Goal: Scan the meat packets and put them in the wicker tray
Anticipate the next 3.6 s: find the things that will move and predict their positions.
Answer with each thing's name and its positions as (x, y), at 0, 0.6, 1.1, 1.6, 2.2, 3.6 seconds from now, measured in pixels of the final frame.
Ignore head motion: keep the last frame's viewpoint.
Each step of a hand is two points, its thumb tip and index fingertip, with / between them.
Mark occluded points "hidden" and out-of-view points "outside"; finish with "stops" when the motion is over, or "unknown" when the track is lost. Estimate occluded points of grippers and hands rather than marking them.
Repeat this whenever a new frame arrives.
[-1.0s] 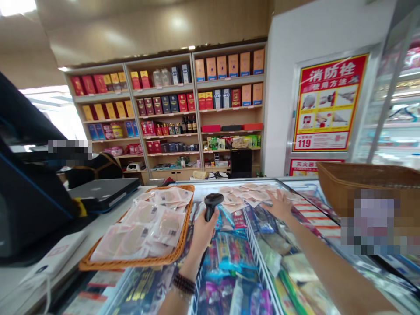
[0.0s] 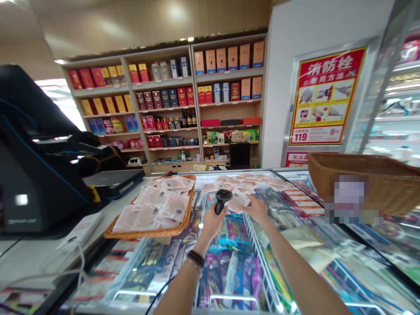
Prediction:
black handheld barcode scanner: (222, 199) (227, 201) (227, 200) (186, 179) (126, 190) hidden
clear meat packet: (239, 201) (241, 197) (241, 195) (233, 185) (170, 179) hidden
left hand: (228, 206)/(223, 210) (233, 210)/(227, 214) (233, 209)/(228, 212) (193, 184)/(188, 192) (137, 190)/(131, 201) unknown
right hand: (243, 206)/(245, 197) (245, 197)/(250, 200) (247, 196)/(251, 200) (236, 178)/(241, 182) (176, 174)/(179, 171) (252, 194)/(258, 200)

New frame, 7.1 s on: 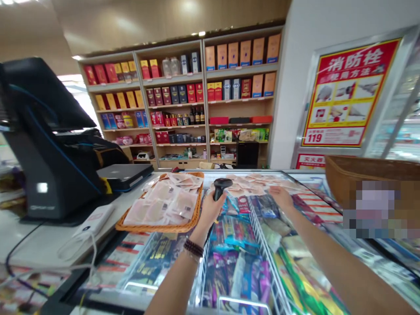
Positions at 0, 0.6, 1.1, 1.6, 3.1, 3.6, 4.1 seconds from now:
black handheld barcode scanner: (220, 186) (230, 202) (230, 202) (230, 201) hidden (169, 177) (136, 192)
clear meat packet: hidden (256, 194) (255, 203) (251, 197) (253, 195) (210, 173) (174, 177)
left hand: (229, 191)/(221, 198) (237, 208)/(231, 214) stops
right hand: (268, 190)/(267, 188) (254, 200)/(256, 202) (256, 208)/(261, 200) (249, 202)/(253, 200) (252, 197)/(259, 197) (208, 175)/(213, 172) (176, 181)/(174, 178)

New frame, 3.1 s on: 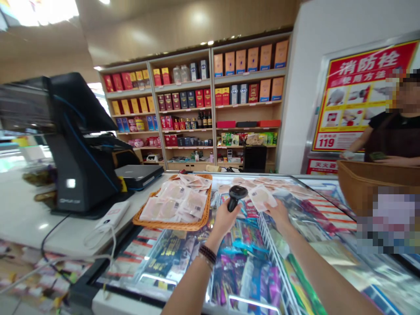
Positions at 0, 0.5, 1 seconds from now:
black handheld barcode scanner: hidden (182, 177) (151, 190)
clear meat packet: (262, 198) (219, 174) (184, 177)
right hand: (261, 200)/(268, 200) (217, 177)/(222, 174) (186, 181)/(185, 179)

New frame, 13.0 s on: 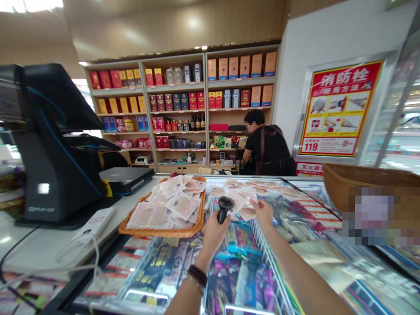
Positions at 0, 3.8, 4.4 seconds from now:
black handheld barcode scanner: (224, 207) (235, 209) (241, 209)
left hand: (228, 216)/(225, 218) (239, 218)/(236, 221) (244, 220)/(241, 223)
right hand: (249, 196)/(252, 204) (261, 202)/(264, 197) (259, 202)/(258, 200)

